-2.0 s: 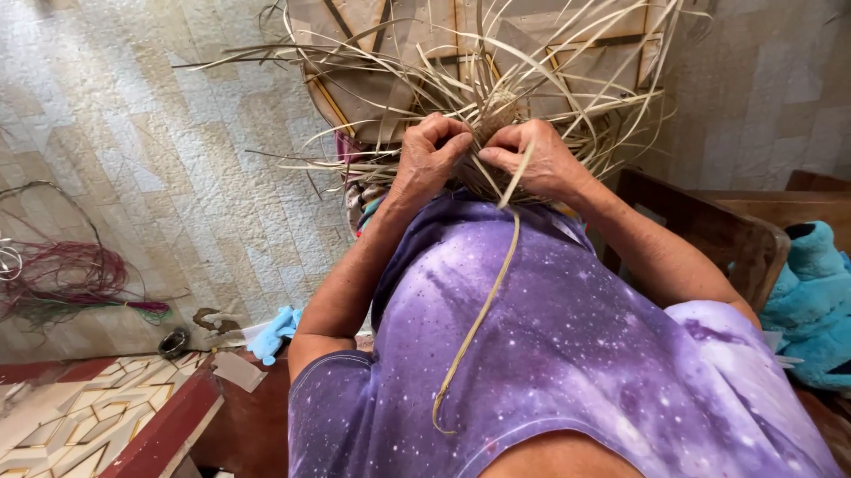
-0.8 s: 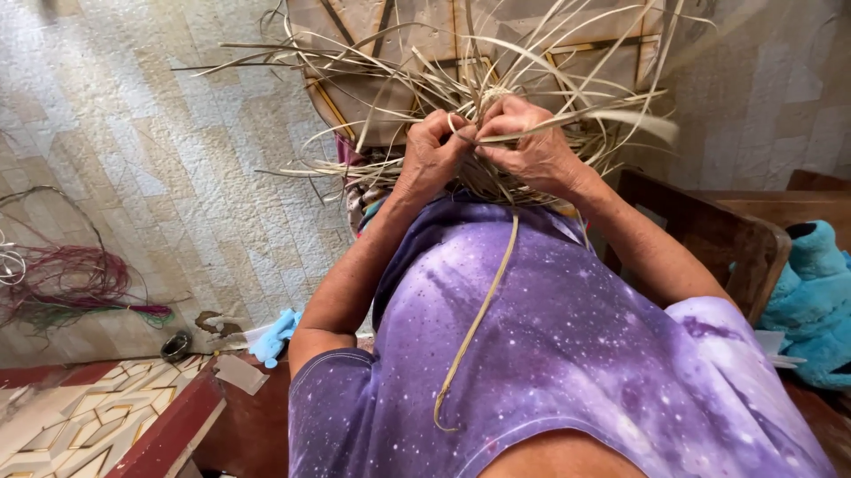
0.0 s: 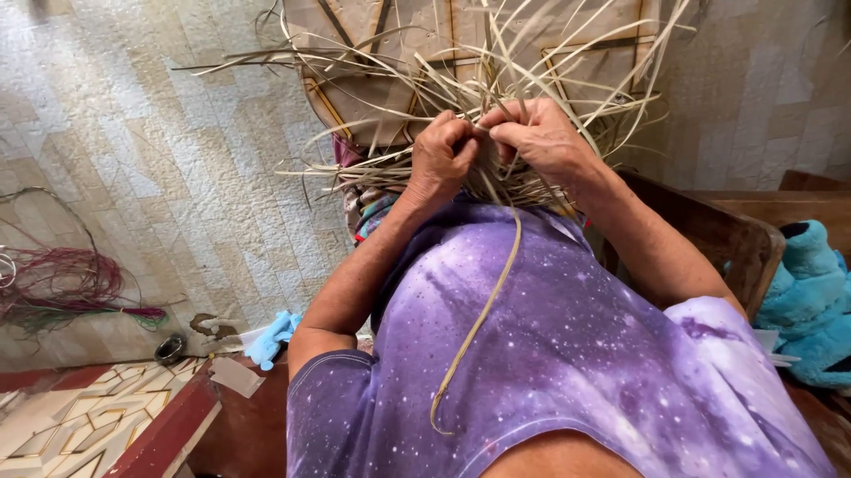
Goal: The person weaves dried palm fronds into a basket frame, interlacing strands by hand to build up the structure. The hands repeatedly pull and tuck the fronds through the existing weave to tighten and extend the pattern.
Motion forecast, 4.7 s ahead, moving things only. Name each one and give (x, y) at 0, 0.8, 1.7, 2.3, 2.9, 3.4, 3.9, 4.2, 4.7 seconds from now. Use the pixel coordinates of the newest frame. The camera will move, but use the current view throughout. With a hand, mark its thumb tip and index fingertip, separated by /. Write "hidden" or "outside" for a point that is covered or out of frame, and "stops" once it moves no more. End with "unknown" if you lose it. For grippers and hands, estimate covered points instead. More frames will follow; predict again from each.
partly woven palm frond basket: (487, 146) (486, 145) (488, 133) (492, 134) (486, 129) (487, 122) (482, 123) (479, 132) (474, 133)
left hand: (478, 138)/(471, 144) (471, 130)/(471, 136) (469, 110)/(463, 126) (479, 113)/(469, 126) (323, 2)/(269, 5) (466, 122)/(453, 118) (461, 113)/(452, 113) (471, 115)/(463, 111) (468, 110)/(460, 104)
right hand: (492, 136)/(476, 127) (479, 119)/(479, 103) (584, 188)/(619, 130) (500, 164)/(506, 170) (500, 166)/(505, 169) (491, 162)/(499, 168) (484, 163)/(494, 163) (472, 121)/(461, 99) (465, 110)/(465, 101)

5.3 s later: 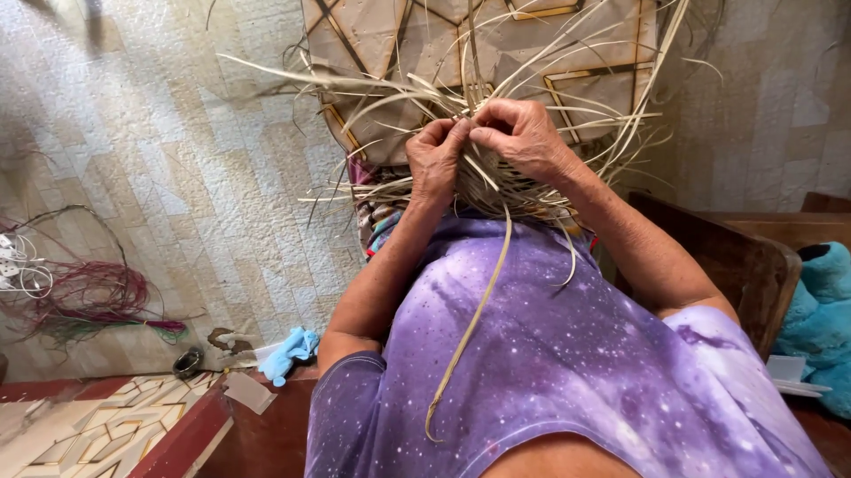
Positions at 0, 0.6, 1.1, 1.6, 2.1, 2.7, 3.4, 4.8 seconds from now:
left hand: (469, 119)/(467, 124) (483, 201)/(464, 218) (467, 135)/(457, 136) (458, 153)/(459, 150) (464, 145)/(469, 139) (467, 149)/(470, 149) (471, 152)/(471, 150) (478, 150)/(475, 155)
right hand: (466, 135)/(469, 134) (500, 123)/(509, 118) (470, 161)/(488, 167) (472, 160)/(478, 153) (462, 129)/(456, 131) (484, 159)/(484, 169) (486, 155)/(467, 149) (494, 161)/(500, 171)

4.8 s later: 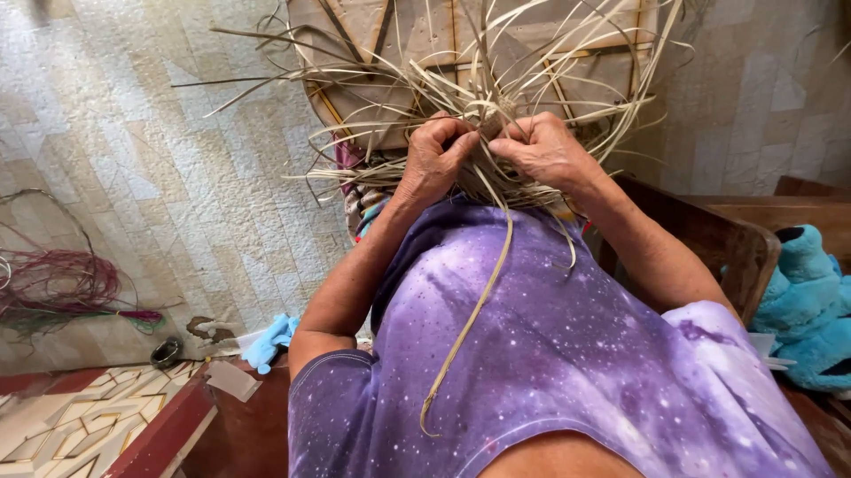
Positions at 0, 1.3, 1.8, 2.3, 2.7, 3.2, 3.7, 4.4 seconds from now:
partly woven palm frond basket: (485, 141) (486, 135) (491, 124) (490, 127) (492, 125) (490, 127) (488, 126) (479, 134)
left hand: (476, 135)/(472, 140) (474, 122)/(470, 129) (480, 112)/(474, 117) (376, 12)/(381, 19) (410, 142)/(395, 140) (489, 139)/(468, 141) (480, 132)/(468, 135) (470, 117)/(462, 113)
right hand: (493, 147)/(499, 158) (488, 157)/(498, 145) (487, 163)/(506, 122) (496, 162)/(508, 175) (494, 158)/(508, 165) (492, 163)/(504, 168) (489, 158)/(502, 164) (474, 112)/(461, 101)

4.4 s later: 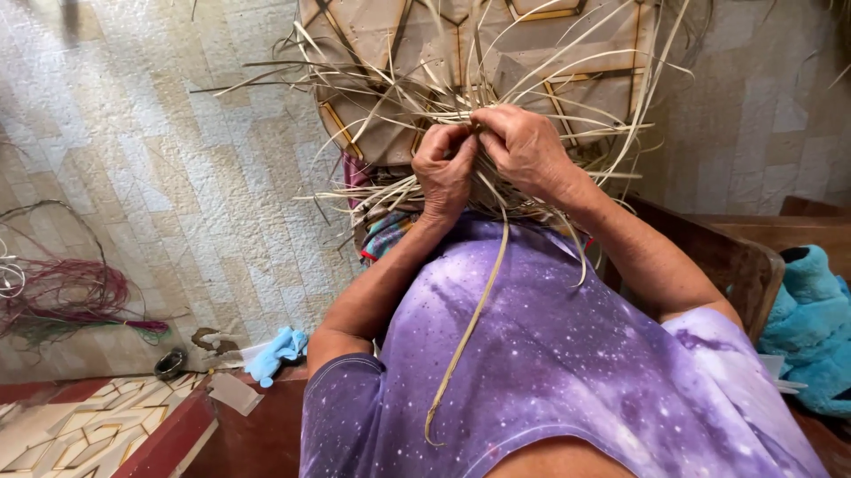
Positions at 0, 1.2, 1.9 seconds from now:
left hand: (477, 134)/(469, 130) (475, 144)/(461, 134) (449, 152)/(447, 150)
right hand: (481, 129)/(469, 119) (480, 144)/(489, 153) (473, 145)/(480, 145)

